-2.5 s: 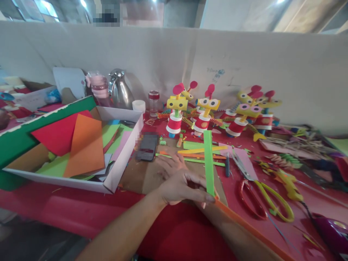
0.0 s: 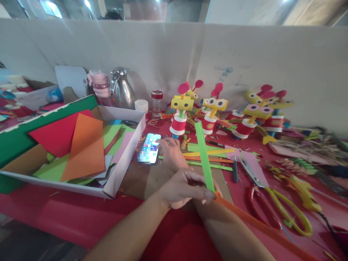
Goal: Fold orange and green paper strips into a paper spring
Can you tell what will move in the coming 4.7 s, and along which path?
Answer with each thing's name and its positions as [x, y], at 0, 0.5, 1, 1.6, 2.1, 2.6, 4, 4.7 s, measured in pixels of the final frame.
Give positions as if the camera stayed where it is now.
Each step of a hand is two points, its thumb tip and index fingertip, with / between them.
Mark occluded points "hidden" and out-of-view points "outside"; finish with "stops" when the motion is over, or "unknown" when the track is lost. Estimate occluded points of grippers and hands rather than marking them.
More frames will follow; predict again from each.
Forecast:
joined orange and green paper strips: [214, 194] [197, 167] [195, 159] [203, 167] [203, 168] [202, 166] [206, 169] [205, 169]
left hand: [218, 196]/[220, 194] [198, 166]/[201, 164] [197, 161]/[198, 166] [207, 172]/[205, 170] [204, 171]/[203, 167] [203, 168]/[201, 163] [205, 170]/[198, 164] [204, 171]/[197, 165]

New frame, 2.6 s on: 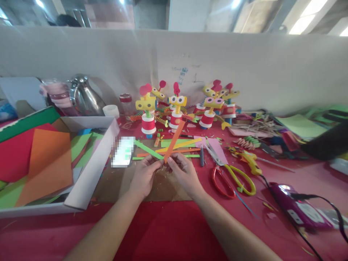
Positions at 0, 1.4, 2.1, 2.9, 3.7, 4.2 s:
joined orange and green paper strips: [164, 159] [169, 160] [167, 161] [166, 159] [159, 167] [163, 161]
left hand: [165, 160]/[164, 156] [167, 162]/[163, 157] [167, 163]/[163, 159] [168, 162]/[167, 158] [165, 173]/[160, 166] [166, 162]/[162, 159]
right hand: [168, 159]/[166, 160] [169, 161]/[170, 159] [167, 162]/[167, 159] [167, 161]/[165, 159] [167, 170]/[163, 168] [167, 164]/[163, 162]

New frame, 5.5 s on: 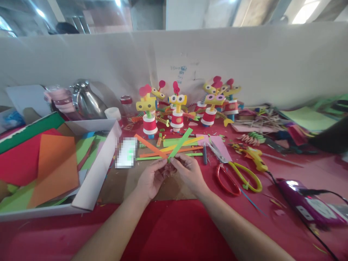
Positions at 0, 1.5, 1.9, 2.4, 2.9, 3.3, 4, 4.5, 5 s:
right hand: [170, 159]/[168, 162] [171, 161]/[169, 158] [170, 163]/[167, 156] [171, 159]/[169, 156] [169, 164]/[166, 158] [167, 165]/[164, 160] [166, 167]/[164, 161] [169, 162]/[167, 163] [173, 159]/[170, 160]

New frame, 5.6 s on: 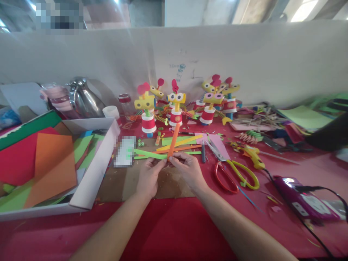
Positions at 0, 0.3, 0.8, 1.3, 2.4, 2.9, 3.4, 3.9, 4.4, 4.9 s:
right hand: [169, 157]/[168, 158] [168, 158]/[168, 158] [169, 158]/[170, 158] [169, 160]/[171, 159] [168, 158]/[167, 154] [166, 162]/[165, 162] [166, 165]/[165, 162] [167, 160]/[164, 156] stops

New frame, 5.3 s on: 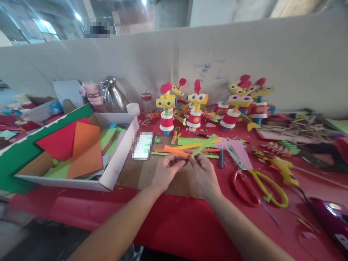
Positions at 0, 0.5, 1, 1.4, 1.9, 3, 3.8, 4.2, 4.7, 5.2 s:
joined orange and green paper strips: [190, 156] [195, 154] [198, 152] [197, 151] [200, 150] [199, 152] [192, 154] [189, 152] [189, 156] [193, 156]
left hand: [187, 161]/[187, 155] [138, 168]/[136, 157] [141, 166]/[135, 159] [138, 168]/[134, 164] [151, 155]/[147, 146] [156, 156]/[153, 150] [194, 157]/[193, 152] [190, 154]/[185, 157] [193, 156]/[191, 155] [195, 156]/[195, 156]
right hand: [189, 155]/[187, 154] [194, 153]/[193, 156] [197, 151]/[197, 156] [196, 151]/[197, 157] [200, 150]/[200, 155] [197, 151]/[197, 155] [191, 154]/[188, 153] [189, 154]/[189, 154] [190, 159]/[190, 156] [194, 155]/[193, 157]

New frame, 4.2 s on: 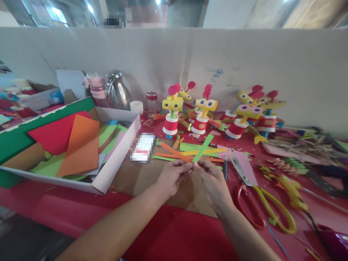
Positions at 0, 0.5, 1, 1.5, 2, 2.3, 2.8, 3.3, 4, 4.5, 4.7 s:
left hand: [195, 163]/[189, 166] [198, 166]/[195, 164] [200, 167]/[200, 166] [200, 168]/[199, 163] [198, 168]/[197, 165] [190, 164]/[189, 162] [194, 165]/[191, 162] [196, 163]/[195, 161] stops
right hand: [194, 163]/[193, 162] [194, 168]/[194, 165] [199, 165]/[197, 166] [200, 163]/[199, 167] [219, 156]/[217, 162] [226, 156]/[222, 154] [198, 168]/[194, 165] [198, 167]/[195, 162] [195, 168]/[194, 162] stops

